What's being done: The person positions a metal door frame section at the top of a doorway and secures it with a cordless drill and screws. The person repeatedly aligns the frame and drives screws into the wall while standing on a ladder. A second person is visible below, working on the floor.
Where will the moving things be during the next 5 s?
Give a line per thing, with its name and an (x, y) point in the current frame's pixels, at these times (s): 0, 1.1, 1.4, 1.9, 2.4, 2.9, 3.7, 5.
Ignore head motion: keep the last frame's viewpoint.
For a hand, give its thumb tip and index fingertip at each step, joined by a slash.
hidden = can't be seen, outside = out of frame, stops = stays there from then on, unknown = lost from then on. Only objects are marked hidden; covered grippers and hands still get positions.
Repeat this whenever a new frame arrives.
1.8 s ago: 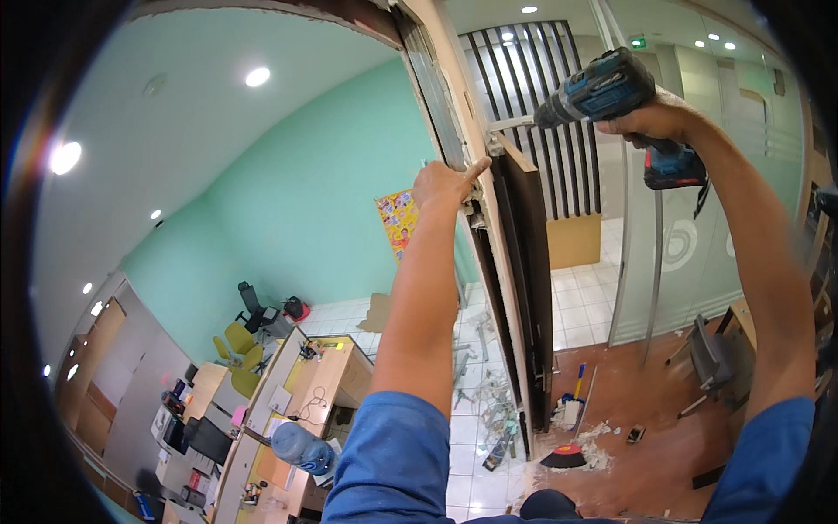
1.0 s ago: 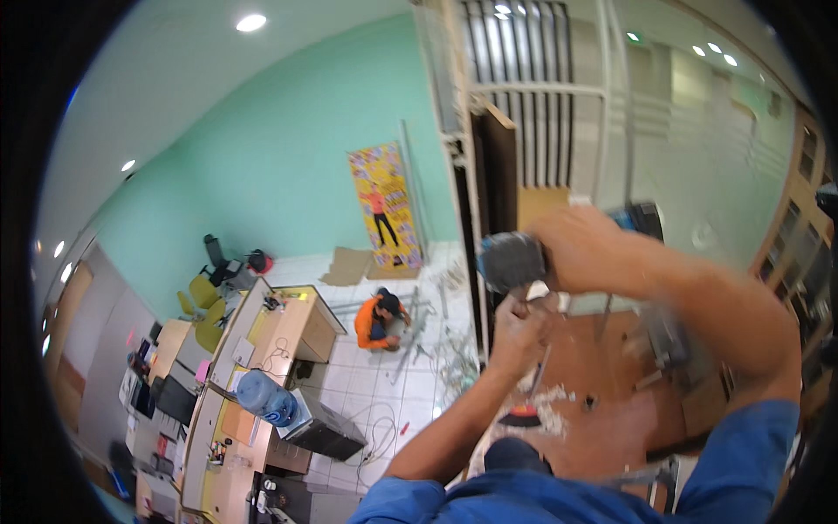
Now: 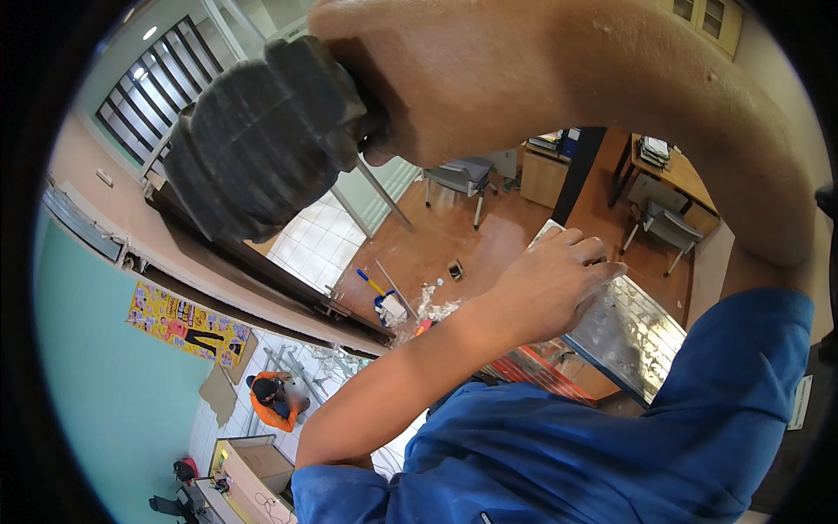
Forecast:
blue and black cordless drill: (268, 138) (223, 243) (210, 279) (252, 316) (268, 328) (294, 373) (266, 394) (231, 443)
black screw: hidden hidden hidden hidden hidden hidden (249, 268) (166, 329)
left hand: (597, 293)/(618, 267) (280, 272)/(257, 166) (146, 333)/(181, 228) (220, 307)/(260, 270) (256, 325)/(281, 284) (309, 402)/(309, 341) (281, 419)/(277, 360) (231, 465)/(229, 420)
right hand: (383, 150)/(408, 105) (318, 262)/(256, 202) (502, 235)/(466, 214) (581, 267)/(578, 254) (564, 270)/(557, 264) (380, 179)/(363, 176) (256, 235)/(249, 239) (130, 275)/(138, 244)

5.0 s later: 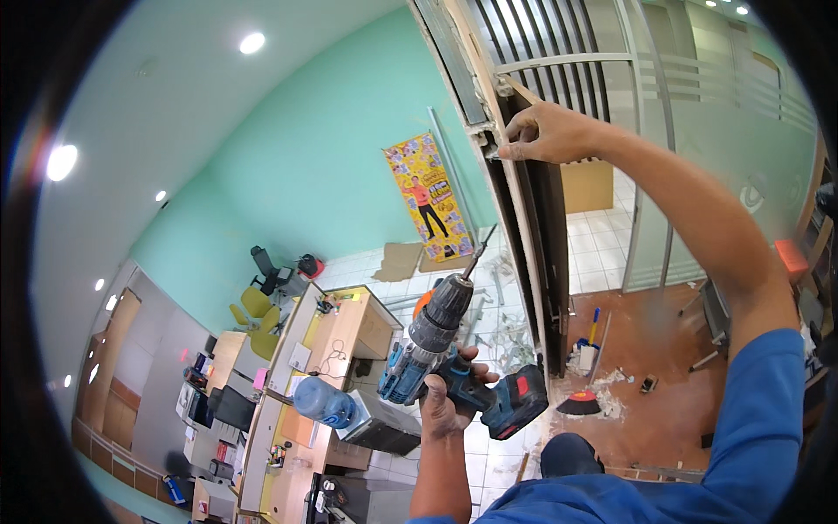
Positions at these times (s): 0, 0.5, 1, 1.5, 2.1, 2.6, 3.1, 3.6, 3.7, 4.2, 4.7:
blue and black cordless drill: (443, 367) (414, 373) (425, 353) (429, 370) (407, 359) (376, 276) (373, 263) (374, 246) (375, 229) (374, 179) (376, 171)
black screw: (490, 233) (447, 259) (455, 243) (470, 264) (435, 247) (404, 163) (393, 150) (403, 142) (411, 125) (431, 102) (442, 112)
left hand: (427, 385)/(456, 345) (404, 394)/(429, 360) (417, 371)/(439, 342) (425, 383)/(443, 357) (401, 361)/(419, 342) (375, 267)/(390, 262) (364, 255)/(382, 248) (370, 239)/(386, 234) (373, 221)/(387, 216) (379, 171)/(381, 168) (382, 167)/(382, 163)
right hand: (499, 159)/(514, 138) (461, 98)/(489, 72) (460, 96)/(484, 73) (438, 36)/(464, 16) (465, 78)/(481, 48) (470, 104)/(492, 74) (464, 119)/(477, 104) (464, 123)/(469, 108) (465, 124)/(468, 109) (464, 122)/(485, 93) (466, 124)/(493, 90)

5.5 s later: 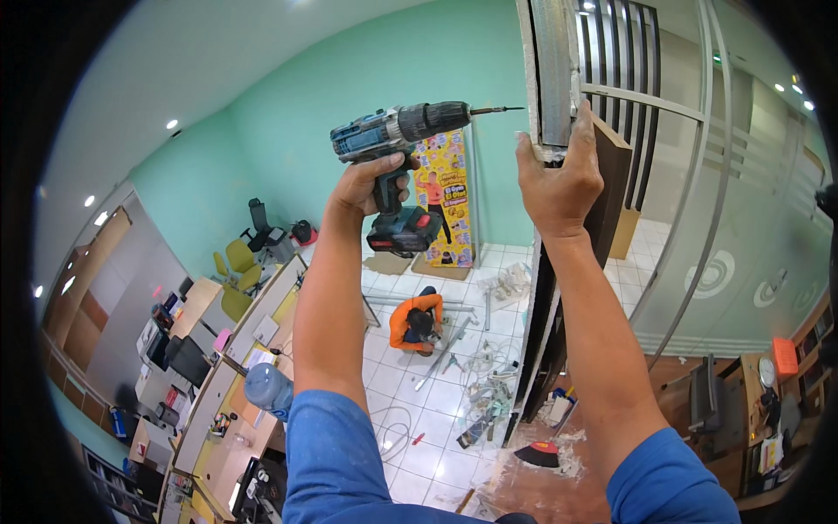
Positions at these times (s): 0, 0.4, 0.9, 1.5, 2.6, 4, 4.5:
blue and black cordless drill: (390, 157) (403, 157) (388, 184) (431, 472) (486, 520) outside outside
black screw: (515, 109) (521, 127) hidden hidden hidden hidden hidden
black screw: hidden hidden hidden hidden hidden outside (625, 503)
left hand: (399, 155)/(405, 149) (409, 155)/(417, 149) (387, 180)/(399, 171) (424, 479)/(447, 451) outside/(519, 506) outside outside/(525, 523)
right hand: (531, 137)/(589, 103) (527, 138)/(585, 102) (529, 136)/(585, 101) (516, 150)/(583, 98) unknown

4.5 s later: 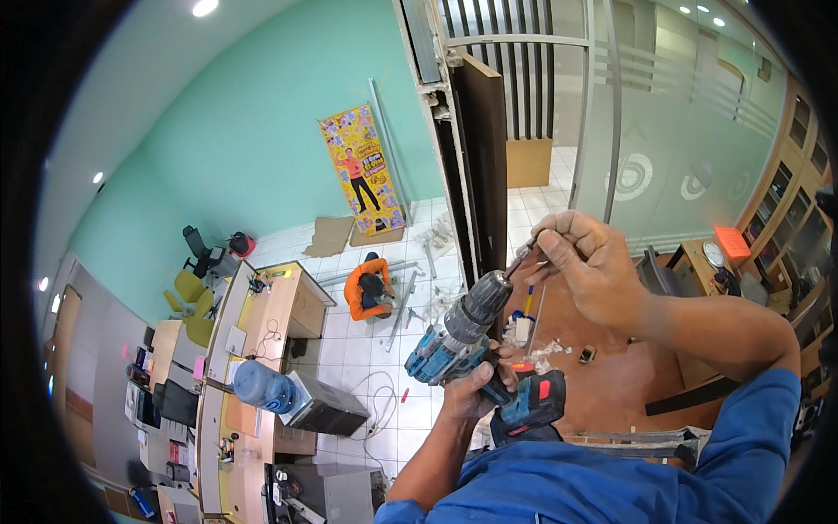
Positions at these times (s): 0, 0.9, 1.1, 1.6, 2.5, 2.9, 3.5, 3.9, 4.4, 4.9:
blue and black cordless drill: (471, 351) (331, 222) (325, 207) (344, 205) (343, 216) (335, 165) (314, 128) (321, 123) (328, 122) (330, 121)
black screw: (528, 248) (362, 103) (354, 95) (369, 92) (360, 115) (373, 73) (394, 67) (409, 71) stops
left hand: (485, 369)/(494, 344) (343, 224)/(357, 218) (337, 204)/(345, 198) (356, 195)/(365, 190) (353, 209)/(361, 205) (342, 162)/(354, 161) (324, 126)/(328, 121) (331, 122)/(336, 116) (337, 121)/(342, 113) (342, 122)/(347, 114)
right hand: (543, 238)/(530, 239) (398, 100)/(459, 61) (404, 89)/(459, 59) (436, 74)/(449, 61) (416, 86)/(431, 59) stops

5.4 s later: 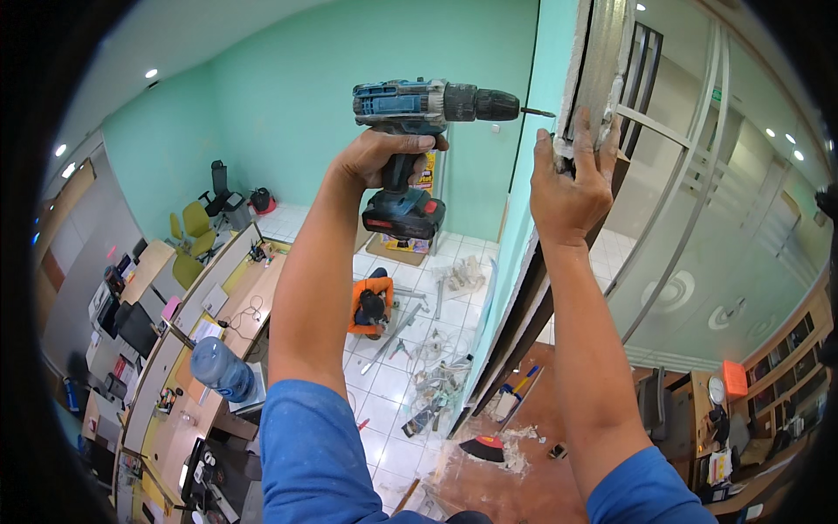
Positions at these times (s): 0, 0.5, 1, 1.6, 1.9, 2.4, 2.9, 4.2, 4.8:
blue and black cordless drill: (414, 130) (407, 238) (389, 367) (314, 521) outside outside outside outside (310, 488)
black screw: hidden hidden hidden hidden (569, 136) hidden hidden (384, 515) (415, 341)
left hand: (431, 138)/(440, 136) (413, 247)/(433, 245) (383, 367)/(405, 358) outside/(315, 493) outside/(276, 515) outside outside outside/(335, 511) (338, 517)/(354, 482)
right hand: (545, 137)/(579, 108) (545, 143)/(566, 112) (541, 145)/(547, 129) (531, 145)/(527, 129) (524, 140)/(526, 138) (525, 140)/(527, 141) (358, 518)/(338, 481) outside/(342, 481) (547, 45)/outside

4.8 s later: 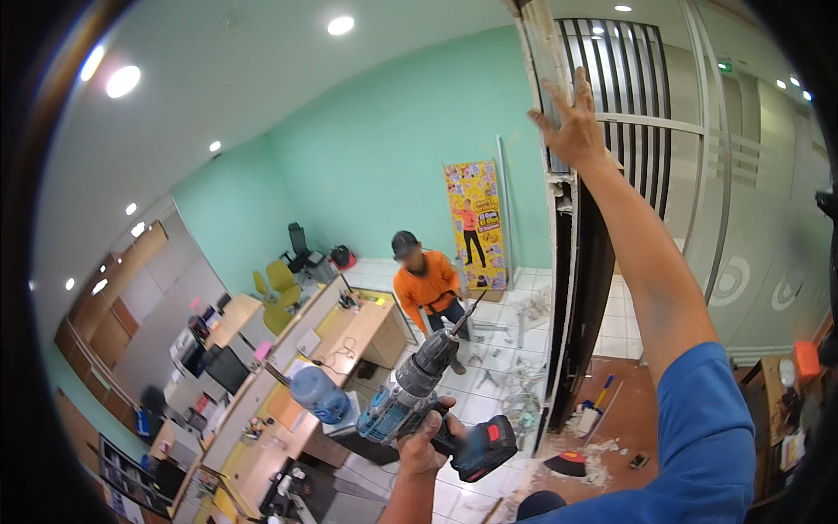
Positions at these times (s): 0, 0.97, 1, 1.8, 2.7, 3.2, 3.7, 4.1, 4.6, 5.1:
blue and black cordless drill: (416, 400) (437, 196) (436, 193) (455, 178) (460, 178) (462, 177) (464, 175) stops
black screw: (482, 296) (523, 148) (526, 149) (540, 151) (547, 149) stops
left hand: (433, 415)/(446, 400) (448, 196)/(457, 193) (449, 193)/(457, 189) (467, 179)/(472, 174) (474, 178)/(475, 174) (477, 179)/(478, 176) (481, 177)/(480, 174) (481, 180)/(481, 177) (482, 179)/(481, 174) (484, 179)/(487, 178)
right hand: (526, 119)/(542, 77) (535, 108)/(552, 74) (535, 108)/(552, 74) (537, 107)/(559, 74) (538, 107)/(559, 74) (537, 108)/(558, 75) (536, 105)/(554, 73) (542, 105)/(551, 71) stops

